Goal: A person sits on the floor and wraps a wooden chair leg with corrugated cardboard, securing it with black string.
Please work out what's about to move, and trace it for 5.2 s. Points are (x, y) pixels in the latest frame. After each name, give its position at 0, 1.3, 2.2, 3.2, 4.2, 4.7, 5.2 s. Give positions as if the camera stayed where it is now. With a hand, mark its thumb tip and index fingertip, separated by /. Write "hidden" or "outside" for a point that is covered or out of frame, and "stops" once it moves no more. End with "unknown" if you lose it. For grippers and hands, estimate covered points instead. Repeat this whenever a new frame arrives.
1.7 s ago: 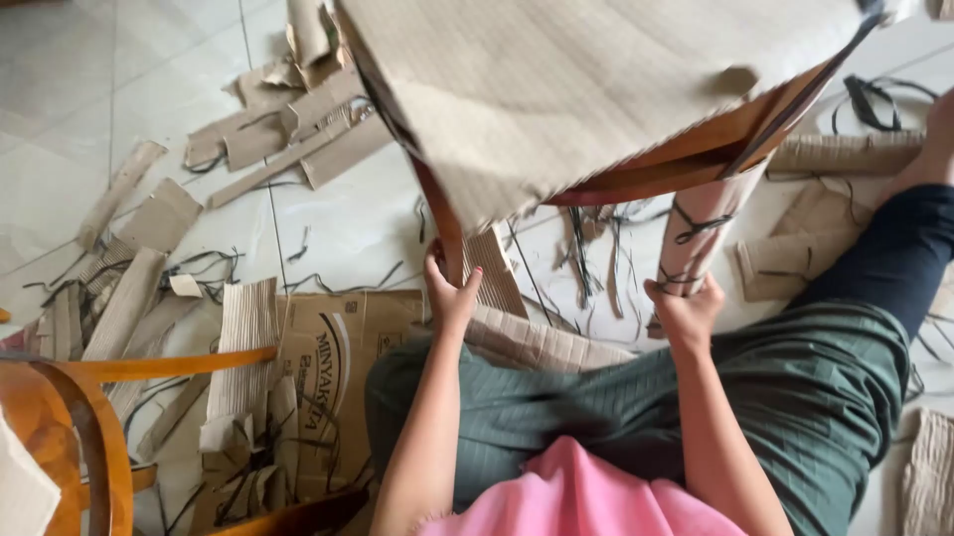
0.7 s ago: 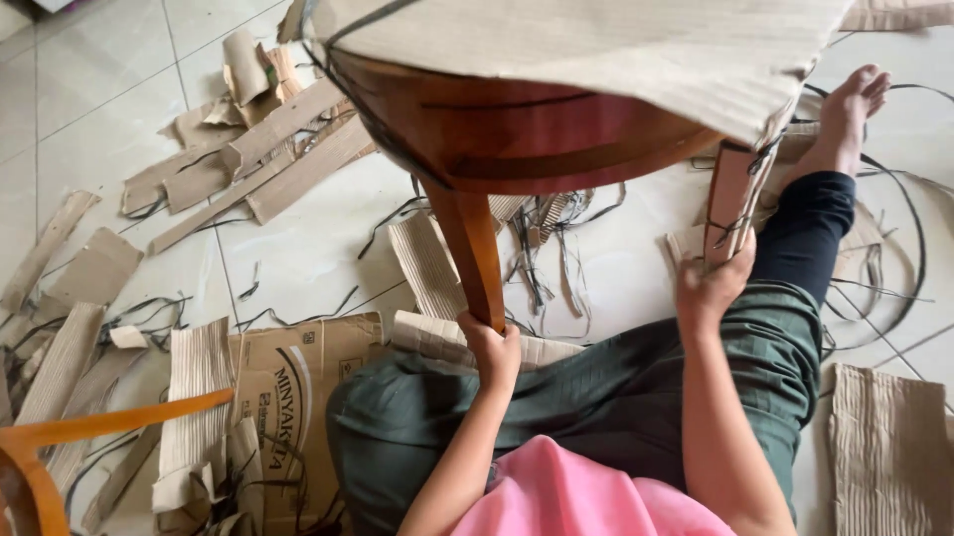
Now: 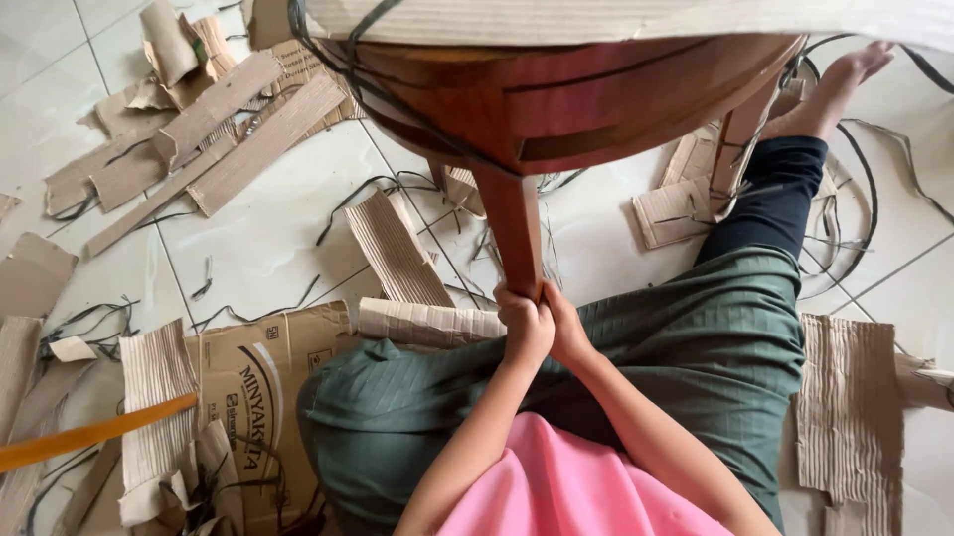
dark wooden chair with cardboard-covered top: (559, 89) (583, 154) stops
corrugated cardboard wrapping piece: (444, 325) (434, 323) (419, 304) (508, 264) (460, 290) (512, 297) (506, 286)
left hand: (546, 294)/(515, 276) (503, 330)/(494, 300) (448, 309)/(438, 292) (502, 269)/(477, 241) (427, 280)/(438, 290) (484, 286)/(523, 281) (515, 316)/(488, 280)
right hand: (526, 315)/(529, 284) (524, 306)/(532, 274) (533, 327)/(530, 299) (563, 252)/(582, 244) (543, 317)/(551, 280) (557, 333)/(563, 275) (564, 236)/(549, 250)

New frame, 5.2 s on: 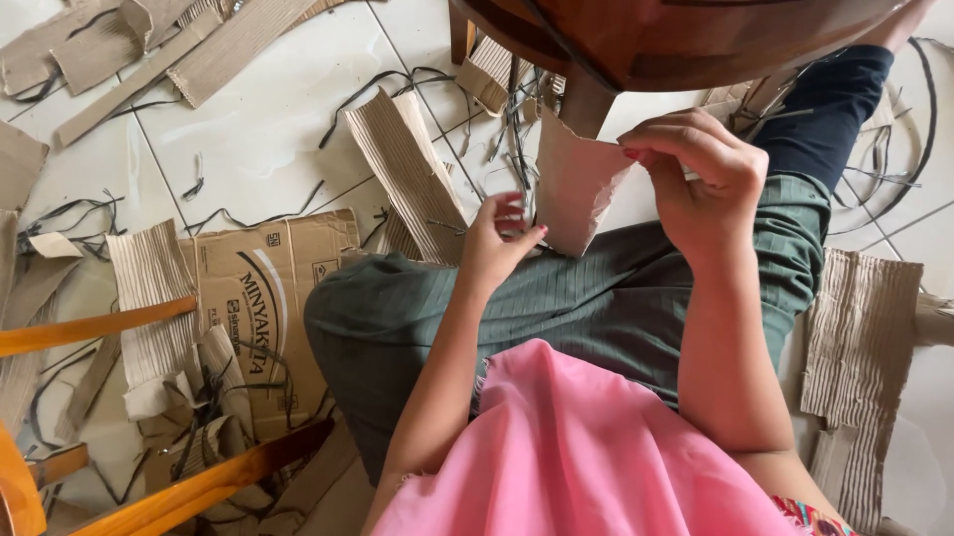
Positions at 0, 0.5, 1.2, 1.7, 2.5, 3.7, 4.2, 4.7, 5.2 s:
dark wooden chair with cardboard-covered top: (663, 42) (663, 42) (663, 42) (649, 47) (642, 17) (642, 36) stops
corrugated cardboard wrapping piece: (575, 182) (571, 156) (569, 163) (584, 162) (590, 158) (572, 168) stops
black string: hidden hidden hidden hidden (528, 176) (470, 230) (477, 238) (463, 247) (430, 267)
tangled black string: hidden hidden (469, 187) (465, 195) (440, 191) (376, 224) (391, 251) (328, 234) (263, 269)
left hand: (547, 234)/(519, 195) (563, 183)/(527, 141) (504, 220)/(506, 207) (461, 218)/(458, 194) (524, 195)/(541, 178) (463, 243)/(465, 241) (477, 268)/(479, 262) (456, 248)/(453, 242) (343, 218)/(362, 219)
right hand: (642, 130)/(626, 144) (626, 123)/(681, 101) (575, 196)/(640, 152) (524, 237)/(531, 187) (534, 242)/(530, 187) (500, 228)/(499, 182) (489, 253)/(478, 247) (483, 257)/(472, 254) (462, 290)/(461, 282)

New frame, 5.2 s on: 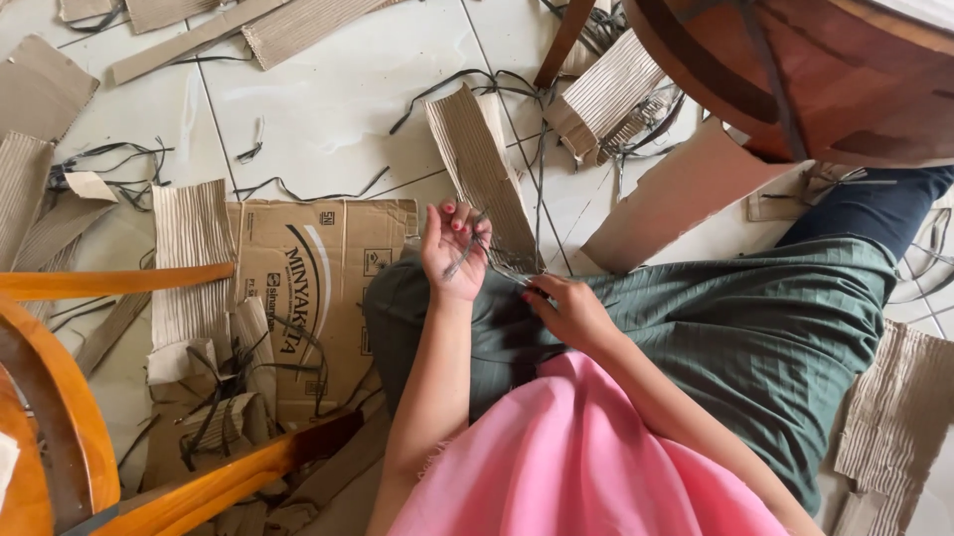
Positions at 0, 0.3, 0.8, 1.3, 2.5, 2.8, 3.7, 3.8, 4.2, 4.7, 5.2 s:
black string: (504, 268) (507, 262) (571, 267) (565, 291) (793, 240) (838, 205) (699, 157) (717, 156) (750, 173) (718, 179) (731, 182)
tangled black string: (470, 250) (459, 246) (488, 226) (491, 211) (753, 232) (868, 261) (868, 261) (868, 261) hidden hidden hidden
left hand: (427, 205)/(448, 209) (421, 209)/(448, 209) (490, 218)/(494, 201) (508, 241)/(518, 224) (603, 261)/(603, 249) (625, 246)/(632, 233) (618, 132)/(627, 131) (636, 137)/(636, 149) (678, 169)/(679, 164) (702, 192)/(698, 183) (737, 188)/(739, 188)
right hand: (529, 296)/(528, 288) (537, 283)/(531, 271) (583, 248)/(574, 244) (566, 309)/(578, 272) (864, 275)/(845, 264) (891, 251)/(878, 231) (756, 175)/(758, 164) (770, 178)/(773, 159) (739, 208)/(763, 191) (726, 173)/(751, 192) (731, 193)/(754, 186)

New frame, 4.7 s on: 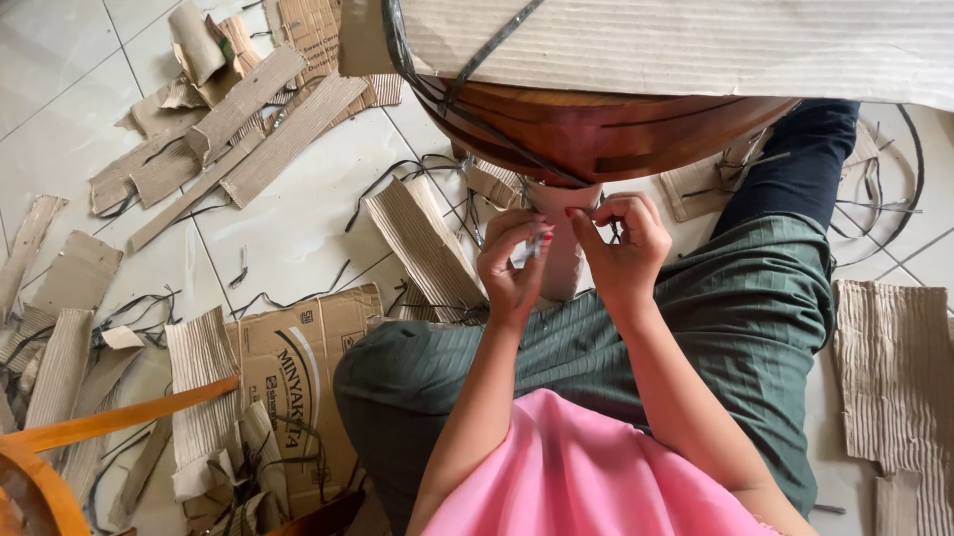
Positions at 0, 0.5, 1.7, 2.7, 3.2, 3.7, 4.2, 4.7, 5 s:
black string: (566, 217) (574, 218) (606, 224) (582, 221) (572, 223) (573, 222) (571, 228) (570, 219) (570, 210)
left hand: (554, 232)/(549, 225) (579, 222)/(578, 222) (593, 223)/(594, 219) (580, 219)/(581, 216) (564, 220)/(539, 192) (578, 231)/(585, 231) (554, 227)/(551, 223) (544, 216)/(540, 229) (533, 213)/(528, 222)
right hand: (575, 209)/(598, 221) (583, 226)/(594, 216) (620, 242)/(623, 236) (602, 221)/(593, 230) (591, 217)/(582, 223) (593, 221)/(580, 228) (584, 228)/(593, 237) (598, 224)/(600, 245) (604, 199)/(606, 221)

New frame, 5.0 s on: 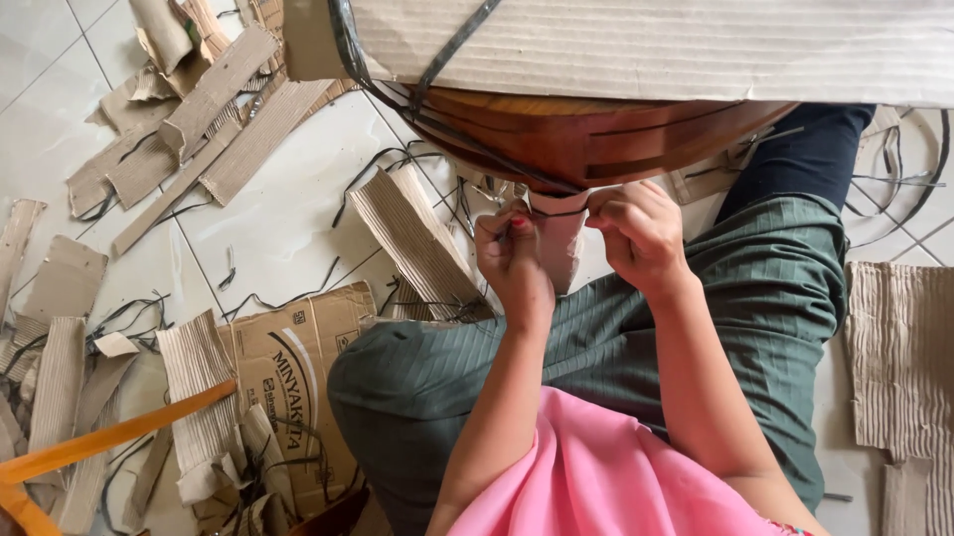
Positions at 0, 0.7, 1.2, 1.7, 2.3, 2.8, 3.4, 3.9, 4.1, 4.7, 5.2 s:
left hand: (519, 216)/(514, 226) (554, 221)/(548, 222) (558, 218)/(531, 214) (541, 218)/(526, 220) (579, 243)/(569, 236) (564, 224)/(566, 219) (578, 216)/(557, 224) (561, 217)/(562, 236) (561, 217)/(570, 230) (567, 216)/(570, 214) (571, 228)/(564, 206)
right hand: (593, 203)/(596, 226) (586, 210)/(593, 230) (582, 212)/(594, 231) (579, 212)/(593, 233) (581, 210)/(589, 230) (578, 210)/(589, 229) (599, 237)/(615, 248) (567, 243)/(571, 240) (585, 235)/(571, 237) (575, 226)/(579, 222) (580, 214)/(583, 218)

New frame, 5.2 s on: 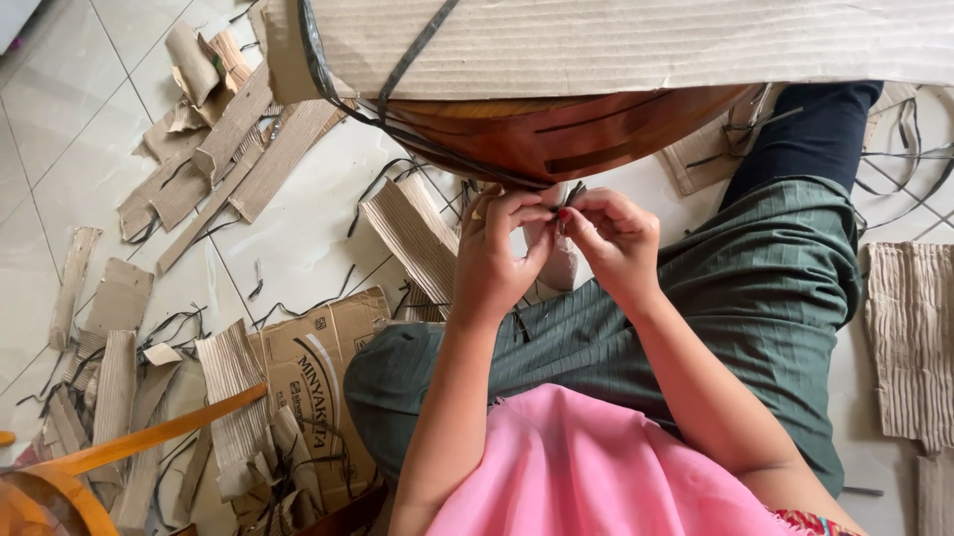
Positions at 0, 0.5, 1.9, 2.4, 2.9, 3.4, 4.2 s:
black string: (560, 208) (548, 205) (545, 218) (543, 219) (543, 210) stops
left hand: (552, 221)/(539, 200) (546, 220)/(530, 192) (553, 226)/(509, 206) (544, 232)/(491, 248) (517, 217)/(475, 246) (522, 326)/(519, 305) (521, 348)/(525, 346)
right hand: (562, 208)/(565, 211) (566, 211)/(553, 212) (554, 230)/(556, 229) (551, 232)/(558, 223) (571, 199)/(572, 206) (573, 334)/(573, 323) (522, 311)/(512, 294)

